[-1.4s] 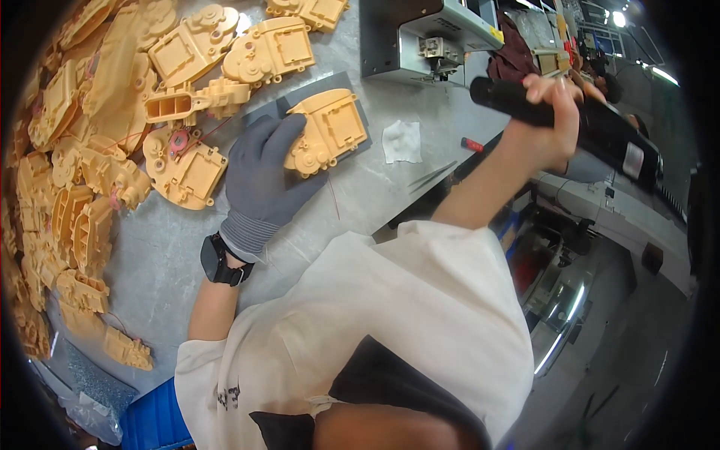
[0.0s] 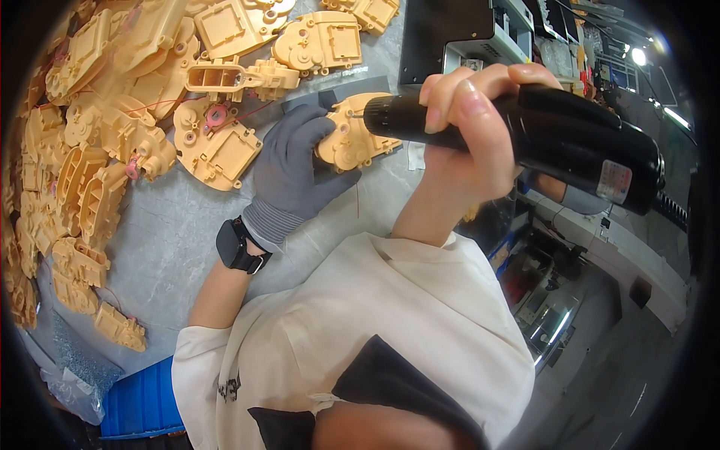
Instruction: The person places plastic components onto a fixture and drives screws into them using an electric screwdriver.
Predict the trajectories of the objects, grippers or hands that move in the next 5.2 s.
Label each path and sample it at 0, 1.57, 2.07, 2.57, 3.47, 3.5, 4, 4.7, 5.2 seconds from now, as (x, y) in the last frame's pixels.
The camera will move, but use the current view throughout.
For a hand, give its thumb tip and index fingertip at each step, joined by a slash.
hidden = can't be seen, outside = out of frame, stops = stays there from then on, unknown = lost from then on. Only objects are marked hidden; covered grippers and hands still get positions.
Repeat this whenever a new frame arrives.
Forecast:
black electric screwdriver: (518, 133) (508, 92) (551, 194) (541, 188) (506, 161) (507, 162) (505, 170) (559, 182) (562, 161)
tan plastic gearbox housing: (216, 144) (216, 144) (216, 144) (216, 144) (393, 139) (385, 129) (375, 134) (387, 130) (357, 130)
left hand: (351, 169)/(330, 123) (360, 165)/(333, 98) (53, 233)/(49, 174) (145, 213)/(53, 195) (376, 170)/(364, 93) (373, 154)/(371, 88) (358, 118)/(366, 85) (390, 146)/(418, 98) (347, 163)/(336, 103)
right hand: (471, 96)/(518, 50) (476, 87)/(507, 67) (571, 192)/(583, 172) (561, 183)/(577, 146) (496, 140)/(516, 132) (495, 141)/(515, 132) (494, 148)/(512, 134) (568, 163)/(582, 152) (547, 127)/(568, 122)

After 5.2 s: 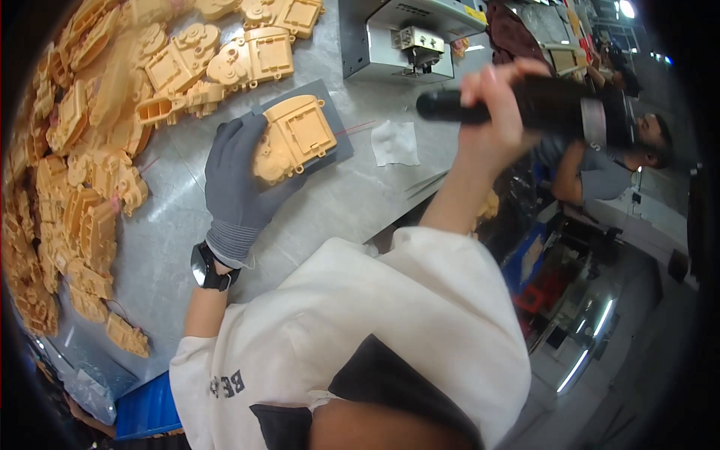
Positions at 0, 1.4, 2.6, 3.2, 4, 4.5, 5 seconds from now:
black electric screwdriver: (526, 109) (457, 157) (354, 237) (315, 208) (503, 101) (382, 81) (346, 81)
left hand: (294, 172)/(260, 118) (297, 181)/(270, 126) (296, 177)/(274, 121) (299, 176)/(277, 120) (297, 175)/(273, 121) (296, 175)/(260, 135) (296, 181)/(262, 136)
right hand: (488, 69)/(519, 54) (410, 134)/(474, 94) (313, 211)/(360, 137) (275, 192)/(301, 128) (481, 73)/(522, 55) (296, 54)/outside (289, 51)/outside

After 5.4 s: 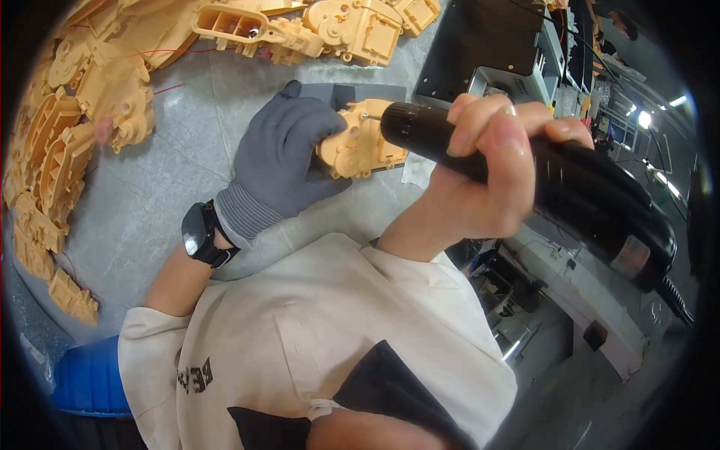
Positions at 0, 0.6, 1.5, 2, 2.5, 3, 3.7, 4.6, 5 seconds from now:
black electric screwdriver: (531, 174) (527, 195) (494, 180) (495, 193) (498, 184) (505, 203) (557, 217) (531, 240) (551, 236)
tan plastic gearbox housing: (362, 139) (379, 143) hidden hidden hidden hidden hidden hidden hidden
tan plastic gearbox housing: (73, 297) (73, 297) (73, 297) (65, 273) (345, 212) (378, 147) (367, 142) (376, 142) (378, 141)
left hand: (339, 174)/(341, 119) (358, 176)/(351, 110) unknown
right hand: (513, 124)/(567, 112) (557, 179)/(562, 168) (511, 178)/(518, 154) (505, 174)/(520, 158) (486, 162)/(517, 155) (497, 180)/(528, 172) (557, 184)/(583, 183) (495, 192)/(545, 191) (562, 211)/(584, 207)

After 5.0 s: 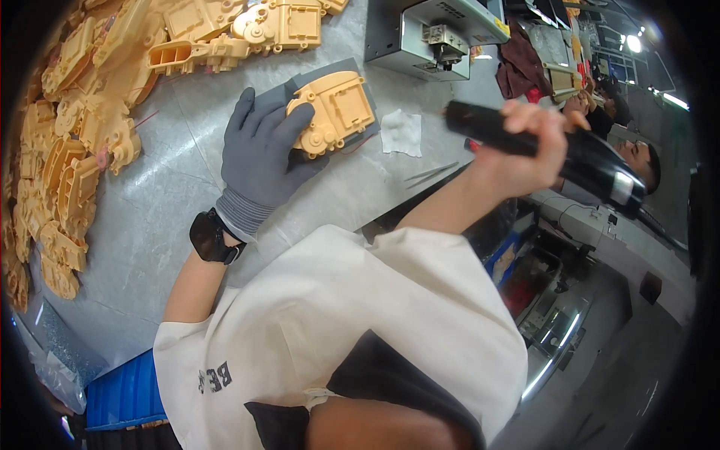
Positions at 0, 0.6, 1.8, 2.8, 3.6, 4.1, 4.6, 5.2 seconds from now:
black electric screwdriver: (548, 148) (532, 158) (345, 161) (541, 143) (403, 4) (457, 20) (528, 179) (491, 123)
tan plastic gearbox housing: (331, 112) (319, 103) (316, 108) (319, 105) (314, 112) (317, 111) hidden hidden
left hand: (316, 154)/(306, 106) (305, 144)/(277, 86) (305, 152)/(284, 87) (306, 146)/(290, 75) (304, 153)/(286, 81) (331, 153)/(282, 75) unknown
right hand: (545, 112)/(573, 102) (516, 119)/(556, 94) (325, 174)/(378, 86) (518, 87)/(572, 71) (307, 2)/outside (370, 1)/outside (551, 170)/(558, 154) (504, 108)/(510, 92)

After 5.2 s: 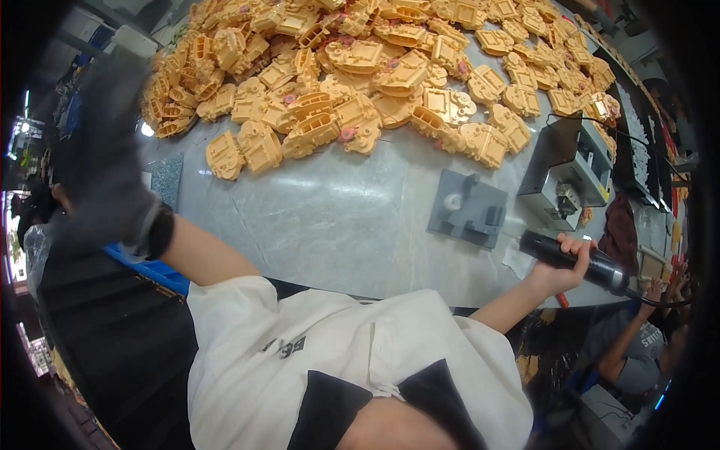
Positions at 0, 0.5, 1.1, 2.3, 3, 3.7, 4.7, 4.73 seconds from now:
black electric screwdriver: (574, 261) (553, 254) (556, 251) (604, 229) (597, 248) (585, 259) (562, 258) (559, 255)
tan plastic gearbox housing: hidden (362, 143) (496, 210) (467, 206) (478, 211) (478, 210) (484, 207) (485, 209)
left hand: (107, 183)/(99, 145) (364, 158)/(352, 142) (488, 229)/(520, 191) (456, 231)/(468, 179) (462, 238)/(475, 186) (461, 237)/(473, 185) (460, 242)/(477, 190) (461, 243)/(480, 192)
right hand: (585, 251)/(592, 242) (549, 230)/(564, 234) (551, 224)/(563, 227) (589, 204)/(605, 203) (588, 219)/(603, 220) (574, 227)/(591, 231) (578, 256)/(601, 231) (573, 250)/(595, 225)

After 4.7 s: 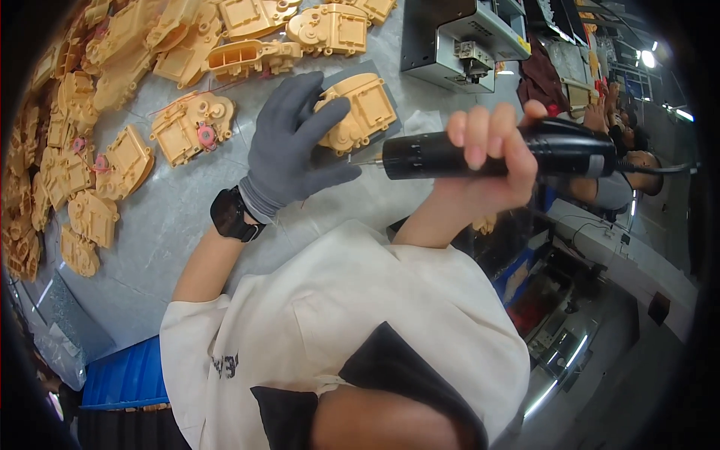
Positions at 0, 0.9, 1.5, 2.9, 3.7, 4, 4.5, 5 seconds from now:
black electric screwdriver: (499, 153) (476, 124) (478, 129) (463, 166) (550, 125) (549, 61) (529, 162) (509, 126)
tan plastic gearbox housing: (356, 112) (352, 112) (349, 112) (349, 113) (344, 117) stops
left hand: (347, 167)/(338, 97) (349, 156)/(343, 114) (349, 150)/(340, 118) (349, 151)/(342, 110) (346, 155)/(333, 124) stops
right hand: (520, 143)/(543, 99) (469, 104)/(485, 71) (463, 111)/(489, 73) (399, 141)/(460, 97) (516, 91)/(556, 71) (519, 34)/(535, 33) (475, 123)/(533, 101) (434, 99)/(484, 68)

